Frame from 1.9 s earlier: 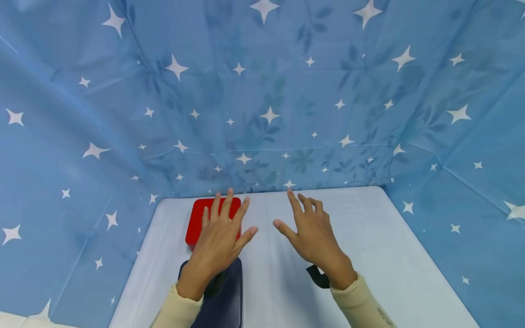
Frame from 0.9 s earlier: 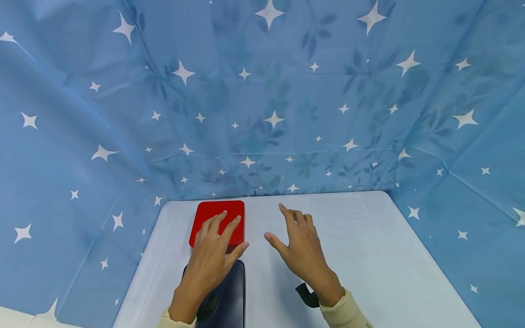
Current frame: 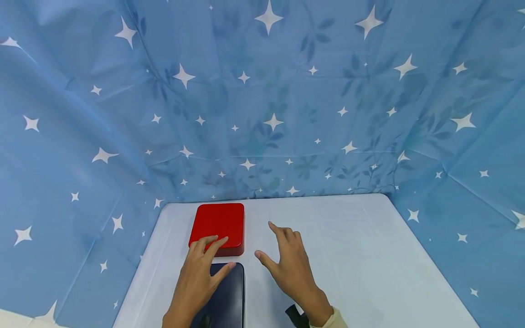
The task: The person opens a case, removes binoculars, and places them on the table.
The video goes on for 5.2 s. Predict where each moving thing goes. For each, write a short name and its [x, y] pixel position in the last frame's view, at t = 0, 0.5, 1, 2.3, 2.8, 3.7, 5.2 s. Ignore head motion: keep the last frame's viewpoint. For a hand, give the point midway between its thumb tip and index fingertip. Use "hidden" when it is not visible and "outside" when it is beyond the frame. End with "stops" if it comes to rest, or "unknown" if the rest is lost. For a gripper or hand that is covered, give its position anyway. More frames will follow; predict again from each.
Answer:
dark blue square tin lid: [220, 299] [220, 299] [220, 299] [220, 299] [210, 296] [211, 295] [212, 292]
left hand: [234, 255] [227, 267] [221, 278] [201, 295] [196, 302] stops
right hand: [266, 239] [259, 250] [249, 264] [238, 284] [237, 290] [239, 291] [241, 290]

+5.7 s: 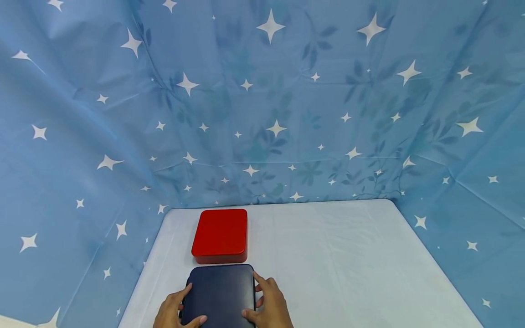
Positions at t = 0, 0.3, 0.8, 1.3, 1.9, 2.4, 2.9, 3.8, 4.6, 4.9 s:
dark blue square tin lid: [218, 299] [227, 298] [238, 295] [249, 295] [264, 296] [275, 296] [283, 298] [294, 301] [299, 304] [299, 306]
left hand: [202, 302] [209, 300] [221, 297] [233, 294] [247, 295] [258, 296] [267, 296] [279, 301] [285, 306] [286, 306]

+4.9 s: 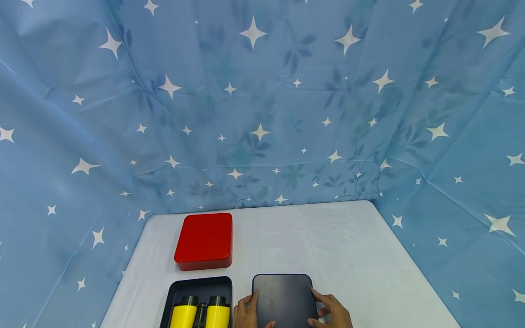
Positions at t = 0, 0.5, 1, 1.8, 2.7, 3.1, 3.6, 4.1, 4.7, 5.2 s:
dark blue square tin lid: [284, 307] [283, 307] [281, 307] [279, 309] [273, 310] stops
left hand: [271, 308] [271, 308] [271, 310] [270, 311] [270, 298] [257, 298] [240, 301] [226, 308] [208, 313] [201, 313]
right hand: [314, 308] [313, 310] [314, 311] [314, 311] [304, 300] [292, 296] [273, 298] [257, 301] [237, 304] [225, 307]

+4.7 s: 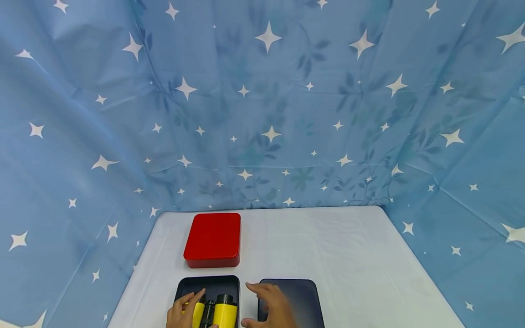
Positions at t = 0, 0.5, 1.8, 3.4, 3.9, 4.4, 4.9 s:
left hand: [216, 310] [209, 311] [208, 326] [211, 320] [206, 318] [205, 317] [206, 312]
right hand: [245, 303] [233, 305] [215, 313] [220, 311] [221, 311] [223, 306] [223, 307]

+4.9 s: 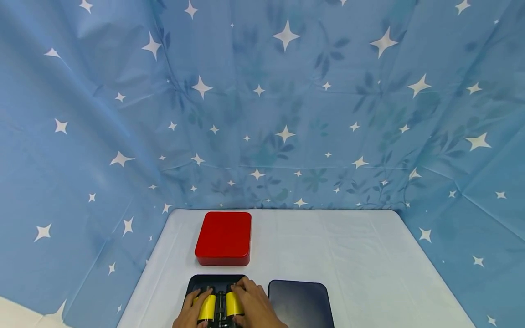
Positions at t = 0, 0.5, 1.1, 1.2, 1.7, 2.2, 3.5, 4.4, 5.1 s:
yellow and black binoculars: [220, 310] [220, 309] [217, 306] [217, 306] [219, 305] [221, 303] [243, 298] [264, 296] [277, 299]
left hand: [217, 311] [216, 312] [212, 308] [211, 306] [211, 306] [214, 304] [236, 296] [258, 294] [271, 296]
right hand: [233, 306] [233, 307] [230, 303] [230, 302] [232, 301] [235, 299] [258, 294] [280, 293] [294, 296]

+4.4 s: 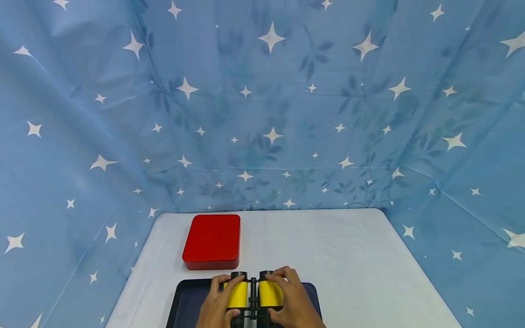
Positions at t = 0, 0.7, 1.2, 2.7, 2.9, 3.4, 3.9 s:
yellow and black binoculars: [253, 299] [266, 301] [275, 301] [297, 302] [300, 302] [309, 302] [318, 303]
left hand: [247, 297] [261, 298] [270, 296] [292, 297] [295, 296] [306, 296] [314, 297]
right hand: [269, 295] [283, 297] [292, 299] [315, 302] [318, 302] [328, 302] [337, 303]

